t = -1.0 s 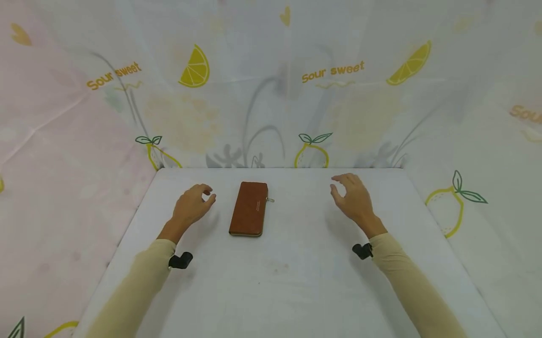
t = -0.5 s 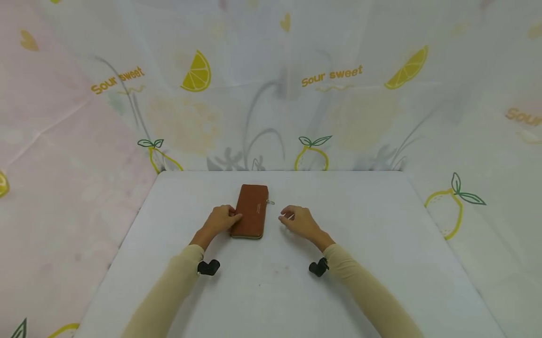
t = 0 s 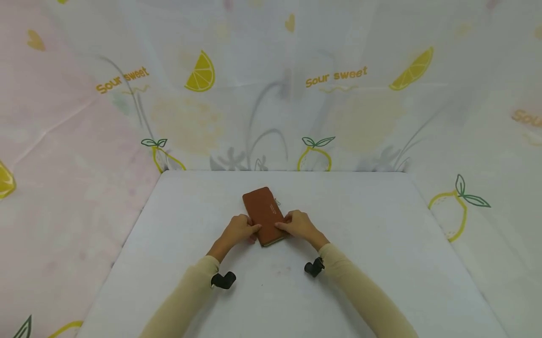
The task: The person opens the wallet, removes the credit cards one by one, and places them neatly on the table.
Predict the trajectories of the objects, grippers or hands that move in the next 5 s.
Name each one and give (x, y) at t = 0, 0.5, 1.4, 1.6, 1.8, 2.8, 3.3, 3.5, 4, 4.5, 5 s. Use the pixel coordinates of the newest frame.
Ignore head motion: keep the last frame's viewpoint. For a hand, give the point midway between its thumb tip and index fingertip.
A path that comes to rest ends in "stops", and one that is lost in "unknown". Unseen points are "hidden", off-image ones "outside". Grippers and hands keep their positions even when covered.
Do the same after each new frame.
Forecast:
brown leather zip wallet: (266, 216) (269, 216) (279, 218) stops
left hand: (252, 230) (254, 232) (256, 211) (256, 208) (255, 207) (255, 207) (255, 207) (255, 207) (255, 207) (255, 210) (254, 213)
right hand: (276, 223) (278, 219) (293, 213) (283, 214) (273, 207) (259, 203) (270, 202) (270, 201) (275, 201) (292, 203) (306, 203)

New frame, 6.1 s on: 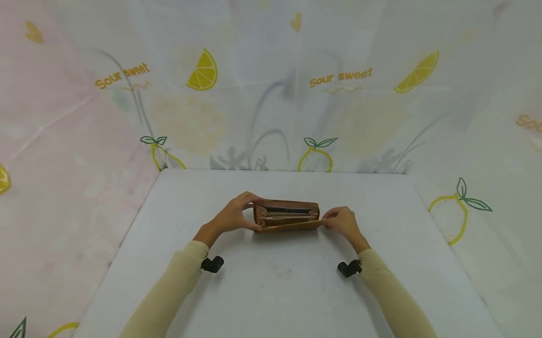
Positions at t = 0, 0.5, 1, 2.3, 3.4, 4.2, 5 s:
right hand: (319, 222) (317, 223) (314, 205) (293, 206) (293, 208) (290, 205) (292, 199)

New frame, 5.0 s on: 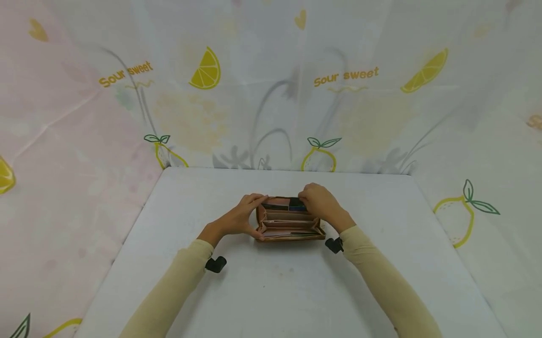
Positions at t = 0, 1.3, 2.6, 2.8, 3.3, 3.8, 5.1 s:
black card with small white lettering: (299, 202) (342, 210) (334, 213) stops
right hand: (296, 198) (345, 206) (336, 211) (336, 210) (310, 193) (295, 206) (297, 202)

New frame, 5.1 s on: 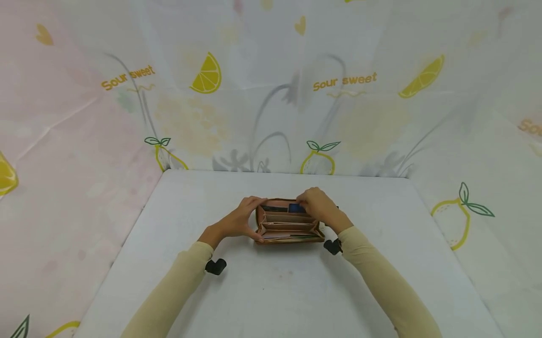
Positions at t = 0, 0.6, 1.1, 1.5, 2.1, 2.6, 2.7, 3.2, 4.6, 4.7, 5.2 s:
blue card: (298, 207) (308, 192) (338, 194) (351, 215) (348, 216) (345, 217) stops
right hand: (293, 204) (308, 188) (342, 191) (354, 212) (352, 215) (350, 214) (352, 214) (339, 221) (325, 209) (322, 202) (285, 208)

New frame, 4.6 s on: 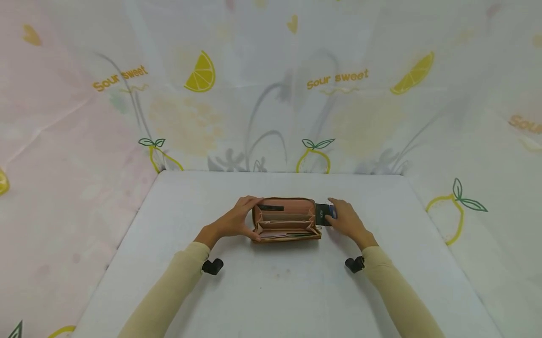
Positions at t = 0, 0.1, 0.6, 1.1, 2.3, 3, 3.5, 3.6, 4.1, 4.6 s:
plain black card: hidden hidden (272, 209) (273, 209) (275, 207) (290, 194) (318, 186) (325, 187) (357, 212) (354, 216)
right hand: (322, 207) (318, 200) (282, 207) (279, 204) (280, 208) (289, 188) (319, 180) (327, 182) (360, 209) (358, 215)

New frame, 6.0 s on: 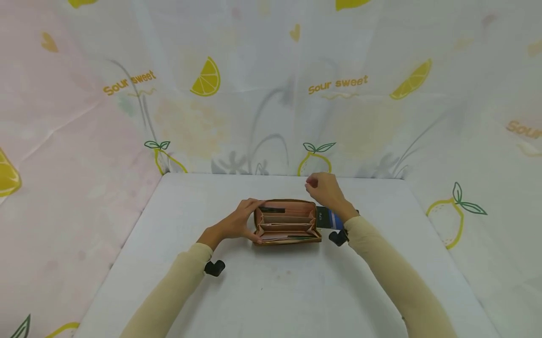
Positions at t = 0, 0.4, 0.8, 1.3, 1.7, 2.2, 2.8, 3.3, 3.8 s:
black card with pale emblem: (273, 210) (273, 210) (271, 208) (271, 209) (271, 210) (270, 210) (269, 205) (280, 192) (312, 185)
right hand: (302, 185) (272, 202) (271, 209) (268, 207) (267, 208) (267, 209) (271, 205) (276, 190) (310, 182)

